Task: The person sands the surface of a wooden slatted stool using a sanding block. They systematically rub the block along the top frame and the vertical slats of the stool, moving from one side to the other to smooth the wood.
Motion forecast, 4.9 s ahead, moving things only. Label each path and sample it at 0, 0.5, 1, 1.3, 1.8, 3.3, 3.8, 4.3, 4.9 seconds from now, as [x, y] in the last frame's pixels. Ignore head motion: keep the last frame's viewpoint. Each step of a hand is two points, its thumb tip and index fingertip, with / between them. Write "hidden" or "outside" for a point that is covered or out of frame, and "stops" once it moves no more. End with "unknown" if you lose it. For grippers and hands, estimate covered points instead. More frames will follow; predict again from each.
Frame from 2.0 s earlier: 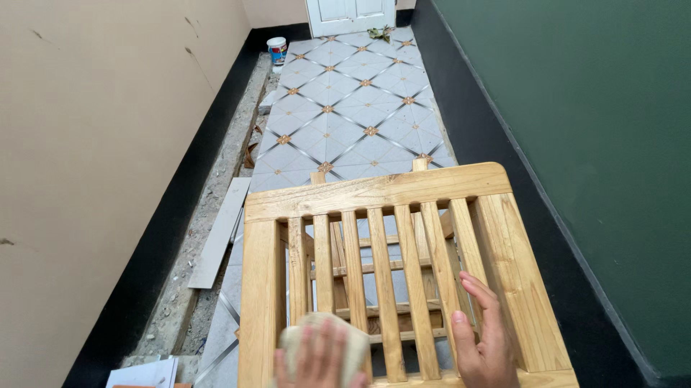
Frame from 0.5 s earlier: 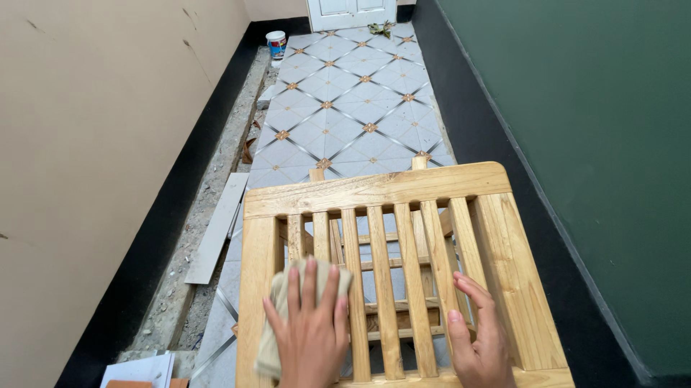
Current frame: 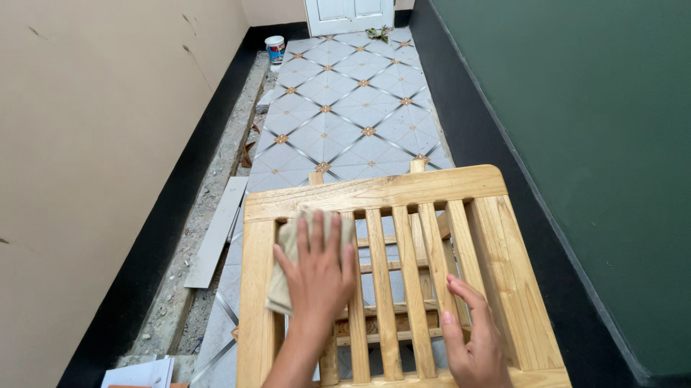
folded beige sanding cloth: [310, 259] [339, 357] [277, 233] [385, 313] [248, 331] [318, 224] [298, 370] [276, 245] [265, 360]
left hand: [351, 247]/[334, 214] [366, 372]/[360, 344] [318, 214]/[291, 190] [434, 331]/[427, 285] [284, 324]/[255, 293] [358, 211]/[338, 182] [338, 386]/[317, 343] [313, 220]/[288, 197] [308, 363]/[288, 329]

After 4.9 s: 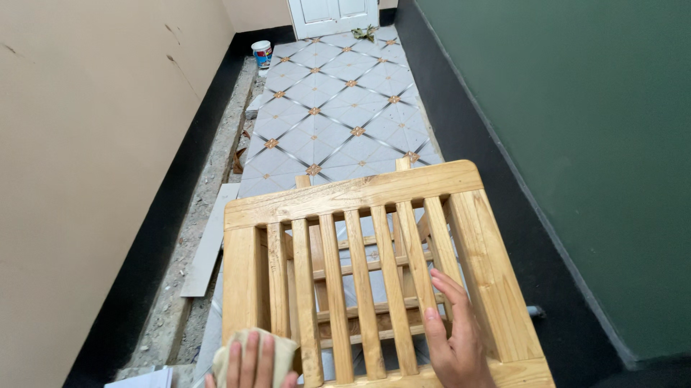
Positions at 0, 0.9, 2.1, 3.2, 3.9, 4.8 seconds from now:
folded beige sanding cloth: [253, 361] [267, 355] [393, 347] [463, 312] [477, 314] [463, 360]
left hand: [296, 362]/[274, 330] [308, 360]/[278, 326] [384, 374]/[364, 337] [319, 340]/[309, 311] [310, 345]/[304, 317] [312, 350]/[313, 326]
right hand: [432, 310]/[437, 278] [447, 307]/[452, 277] [420, 313]/[417, 296] [426, 316]/[433, 276] [435, 316]/[443, 274] [425, 360]/[431, 317]

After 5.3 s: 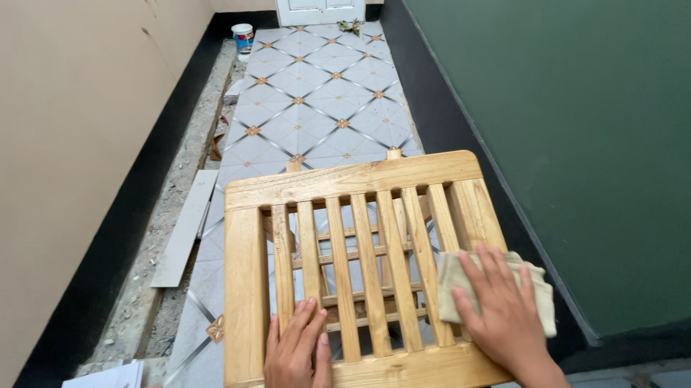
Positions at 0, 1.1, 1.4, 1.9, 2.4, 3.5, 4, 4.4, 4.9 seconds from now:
folded beige sanding cloth: [493, 291] [481, 354] [425, 305] [494, 316] [454, 238] [406, 269] [464, 222] [462, 220] [410, 219]
left hand: [321, 337]/[322, 311] [323, 338]/[324, 315] [338, 352]/[330, 316] [336, 339]/[329, 315] [328, 333]/[327, 311] [328, 339]/[328, 314] stops
right hand: [454, 295]/[459, 255] [442, 357]/[451, 313] [390, 315]/[389, 272] [452, 315]/[457, 272] [415, 246]/[417, 209] [372, 276]/[370, 234] [428, 221]/[434, 187] [427, 221]/[432, 187] [374, 224]/[375, 191]

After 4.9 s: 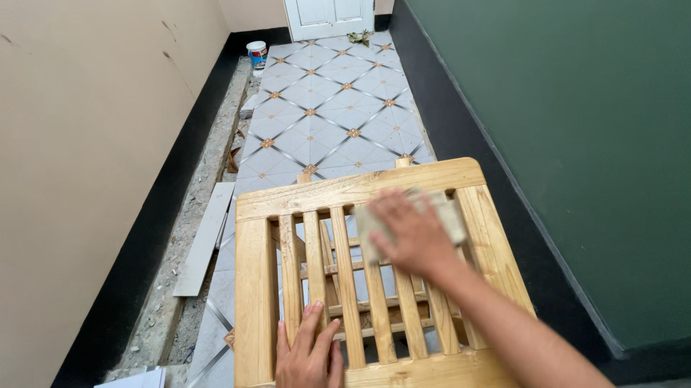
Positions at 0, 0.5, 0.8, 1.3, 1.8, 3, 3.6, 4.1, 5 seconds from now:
folded beige sanding cloth: [410, 225] [409, 216] [416, 207] [401, 210] [404, 237] [476, 356] [488, 344] [445, 359] [429, 313]
left hand: [332, 346]/[334, 321] [331, 348]/[337, 323] [331, 349]/[338, 318] [327, 350]/[337, 316] [327, 348]/[335, 316] [332, 344]/[325, 319] [307, 333]/[284, 304] [304, 340]/[288, 310] [286, 345]/[281, 322]
right hand: [374, 231]/[376, 198] [379, 229]/[376, 200] [383, 208]/[389, 178] [376, 213]/[378, 184] [376, 244]/[379, 210] [433, 376]/[432, 332] [446, 350]/[450, 305] [408, 380]/[406, 335] [390, 322]/[396, 280]

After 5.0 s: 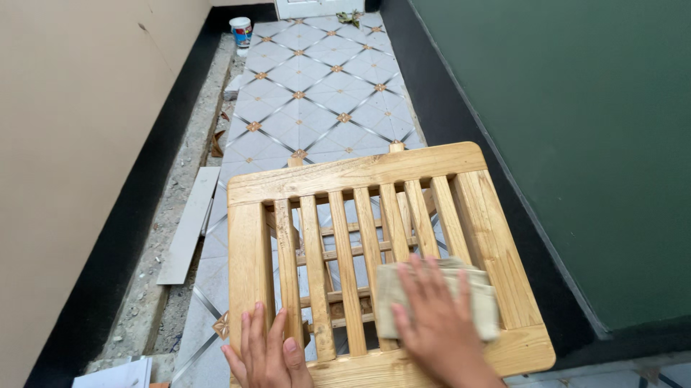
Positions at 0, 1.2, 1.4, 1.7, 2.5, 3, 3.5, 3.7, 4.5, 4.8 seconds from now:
folded beige sanding cloth: [435, 301] [317, 335] [273, 324] [284, 332] [322, 346] [338, 363] [350, 352] [270, 335] [301, 350] [349, 340]
left hand: [287, 336]/[281, 312] [322, 337]/[324, 323] [293, 335]/[284, 307] [320, 332]/[305, 311] [348, 360]/[316, 320] [367, 379]/[341, 339] [378, 361]/[346, 317] [315, 333]/[272, 305] [348, 349]/[305, 313] [371, 349]/[335, 307]
right hand: [395, 311]/[401, 267] [438, 314]/[436, 286] [433, 316]/[431, 286] [433, 318]/[430, 288] [439, 318]/[436, 291] [444, 318]/[436, 289] [449, 320]/[437, 291] [452, 322]/[438, 292] [447, 321]/[439, 293] [445, 320]/[439, 293]

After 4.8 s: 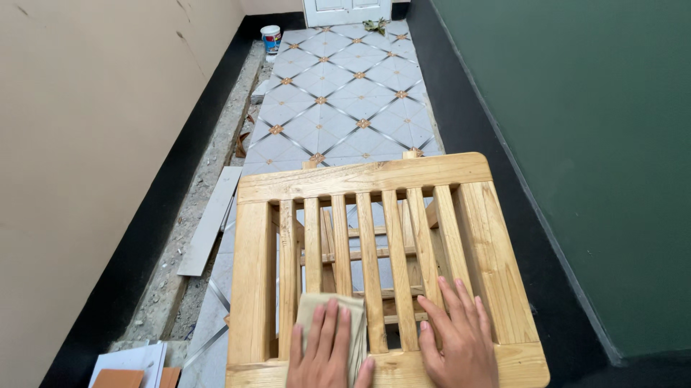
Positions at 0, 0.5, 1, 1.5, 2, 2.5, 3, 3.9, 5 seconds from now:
folded beige sanding cloth: [330, 336] [330, 346] [267, 346] [248, 342] [290, 340] [288, 345] [273, 344] [344, 338] [357, 333]
left hand: [352, 347]/[320, 303] [356, 367]/[322, 317] [307, 351]/[280, 318] [293, 351]/[257, 321] [325, 357]/[298, 318] [332, 360]/[296, 319] [320, 352]/[283, 316] [372, 358]/[347, 316] [379, 347]/[349, 305]

